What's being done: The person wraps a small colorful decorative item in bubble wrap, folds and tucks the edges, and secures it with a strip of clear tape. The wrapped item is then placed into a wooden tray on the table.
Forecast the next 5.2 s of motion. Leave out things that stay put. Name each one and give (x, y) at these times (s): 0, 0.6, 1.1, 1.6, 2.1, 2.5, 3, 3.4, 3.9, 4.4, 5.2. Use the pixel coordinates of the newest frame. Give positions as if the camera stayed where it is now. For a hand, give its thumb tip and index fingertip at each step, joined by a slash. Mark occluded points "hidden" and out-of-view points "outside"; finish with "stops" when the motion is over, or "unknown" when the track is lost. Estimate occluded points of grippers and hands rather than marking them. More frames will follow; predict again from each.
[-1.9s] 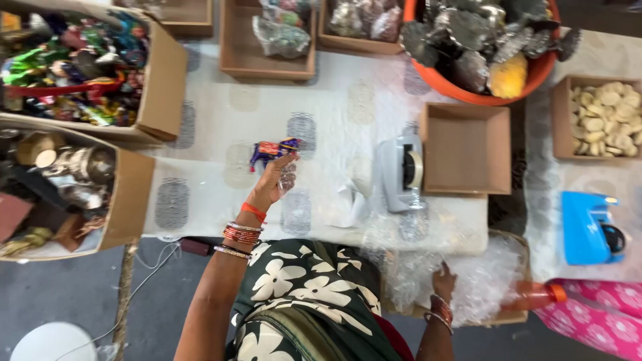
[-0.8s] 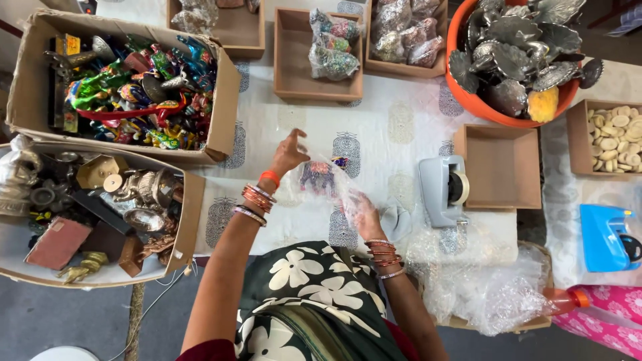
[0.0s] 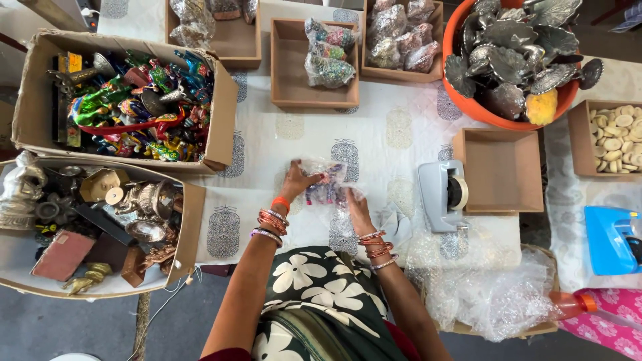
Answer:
small blue and red painted animal figurine: (324, 185) (337, 191) (337, 191) (337, 191) (337, 191) (337, 191) (337, 191) (340, 183) (346, 183) (328, 196) (342, 199)
clear bubble wrap sheet: (325, 185) (330, 198) (334, 199) (332, 195) (342, 199) (341, 198) (335, 188) (339, 180) (347, 176) (323, 197) (342, 190)
left hand: (323, 176)/(298, 159) (324, 194)/(317, 183) (319, 180)/(325, 177) (314, 172)/(324, 166) (310, 179)/(318, 183) (303, 206)/(326, 217) (323, 241)/(305, 247) (355, 201)/(341, 169) (343, 199)/(335, 168) (327, 194)/(327, 193) (352, 207)/(347, 196)
right hand: (343, 190)/(347, 181) (359, 183)/(348, 179) (374, 190)/(363, 188) (365, 194)/(369, 181) (378, 184)/(379, 175) (353, 149)/(380, 138) (341, 152)/(364, 139) (344, 151)/(364, 142) (374, 166)/(377, 157) (373, 199)/(362, 195) (350, 216)/(362, 188)

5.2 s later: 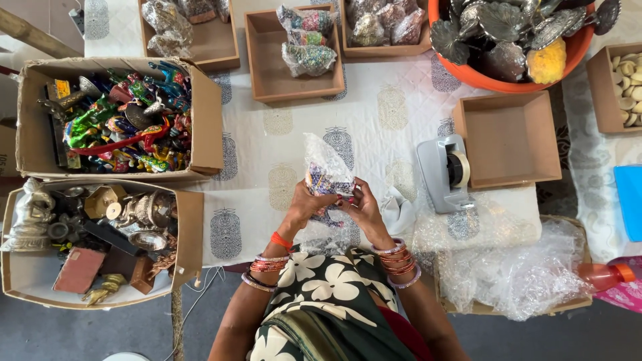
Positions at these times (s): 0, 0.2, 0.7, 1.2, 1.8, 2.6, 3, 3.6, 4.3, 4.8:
clear bubble wrap sheet: (327, 180) (328, 181) (338, 178) (341, 188) (342, 192) (323, 203) (315, 199) (321, 180) (314, 179) (324, 182)
left hand: (338, 197)/(333, 187) (339, 197)/(333, 185) (336, 194)/(330, 169) (331, 190)/(337, 173) (320, 212)/(316, 159) (297, 171)/(298, 168) (314, 184)/(316, 175) (305, 168)/(295, 175) (302, 174)/(280, 158) (323, 199)/(326, 176)
right hand: (338, 207)/(349, 177) (344, 200)/(352, 178) (364, 193)/(364, 182) (382, 189)/(377, 184) (367, 191)/(390, 164) (341, 185)/(334, 157) (329, 179)/(320, 153) (344, 156)/(344, 144) (325, 153)/(330, 143) (349, 165)/(356, 155)

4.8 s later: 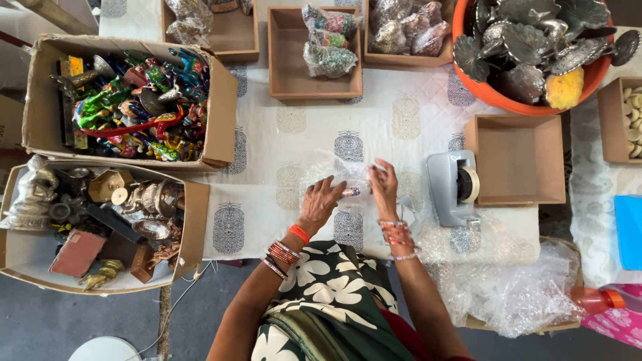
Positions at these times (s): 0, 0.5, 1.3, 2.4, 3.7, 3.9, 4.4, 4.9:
small blue and red painted animal figurine: (334, 192) (332, 191) (339, 183) (332, 175) (332, 175) (334, 175) (333, 175) (332, 180)
left hand: (335, 202)/(342, 179) (337, 208)/(340, 187) (336, 191)/(327, 165) (347, 207)/(356, 187) (342, 202)/(364, 197) (347, 203)/(358, 191) (343, 214)/(352, 181) (344, 202)/(356, 185)
right hand: (366, 171)/(373, 160) (389, 191)/(382, 180) (364, 192)/(361, 191) (365, 190)/(364, 191) (364, 204)/(365, 201) (365, 204)/(365, 201) (359, 194)/(359, 192) (346, 207)/(366, 201)

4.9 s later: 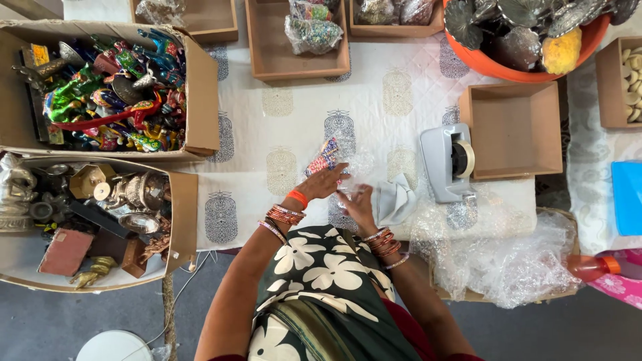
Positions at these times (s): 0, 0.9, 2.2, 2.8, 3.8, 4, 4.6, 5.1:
small blue and red painted animal figurine: (324, 162) (327, 167) (320, 179) stops
clear bubble wrap sheet: (341, 170) (338, 177) (326, 185) stops
left hand: (337, 184)/(348, 166) (328, 189)/(349, 157) (304, 205)/(307, 198) (295, 214)/(299, 209) (301, 191)/(299, 193) (298, 195)/(296, 196) (308, 208)/(295, 204) (296, 199)/(290, 196)
right hand: (339, 190)/(360, 182) (318, 215)/(319, 216) (333, 206)/(334, 185) (339, 217)/(341, 196) (353, 202)/(347, 201) (354, 201)/(348, 201) (339, 223)/(343, 199) (349, 211)/(342, 207)

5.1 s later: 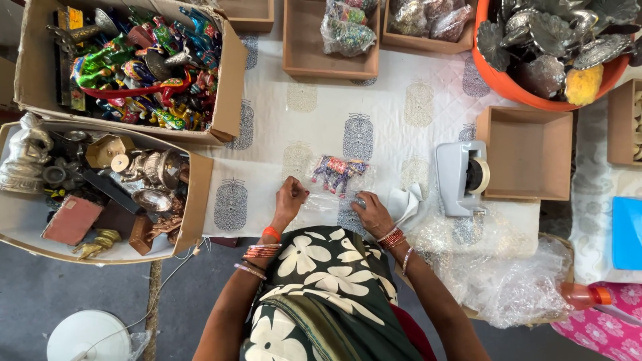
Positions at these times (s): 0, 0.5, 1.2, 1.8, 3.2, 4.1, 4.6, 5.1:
small blue and red painted animal figurine: (338, 170) (338, 170) (338, 170) (338, 170) (338, 170) (347, 153) (345, 157) (345, 157)
clear bubble wrap sheet: (335, 182) (336, 180) (336, 179) (337, 178) (337, 180) (346, 161) (346, 162) (344, 167)
left hand: (307, 192)/(301, 188) (311, 187)/(302, 168) (308, 181)/(306, 180) (312, 182)/(307, 178) (310, 193)/(311, 181) (326, 198)/(330, 180) (321, 191)/(324, 188) (318, 194)/(324, 189)
right hand: (358, 209)/(352, 204) (354, 208)/(353, 197) (339, 200)/(346, 192) (353, 198)/(352, 195) (352, 205)/(350, 201) (355, 187)/(353, 178) (359, 194)/(353, 186) (361, 193)/(357, 188)

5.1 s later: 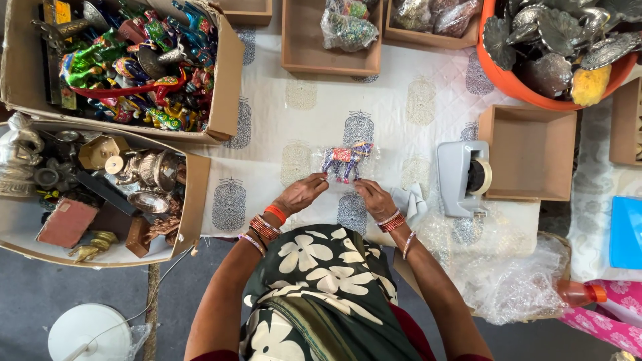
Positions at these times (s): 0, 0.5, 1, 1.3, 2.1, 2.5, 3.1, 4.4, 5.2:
clear bubble wrap sheet: (344, 163) (343, 161) (343, 159) (343, 157) (345, 158) (345, 157) (346, 157) (348, 154) (341, 151)
left hand: (317, 191)/(323, 187) (323, 173)/(321, 173) (323, 167)/(321, 159) (343, 188)/(355, 175) (334, 185)/(351, 170) (337, 191)/(351, 171) (345, 190)/(356, 173) (345, 187)/(351, 172) (341, 185)/(349, 172)
right hand: (361, 190)/(356, 185) (360, 175)/(363, 173) (355, 172)/(356, 169) (354, 172)/(357, 172) (373, 177)/(373, 175) (358, 179)/(356, 173) (359, 174)/(379, 167) (376, 151)/(378, 149) (361, 160)/(368, 144)

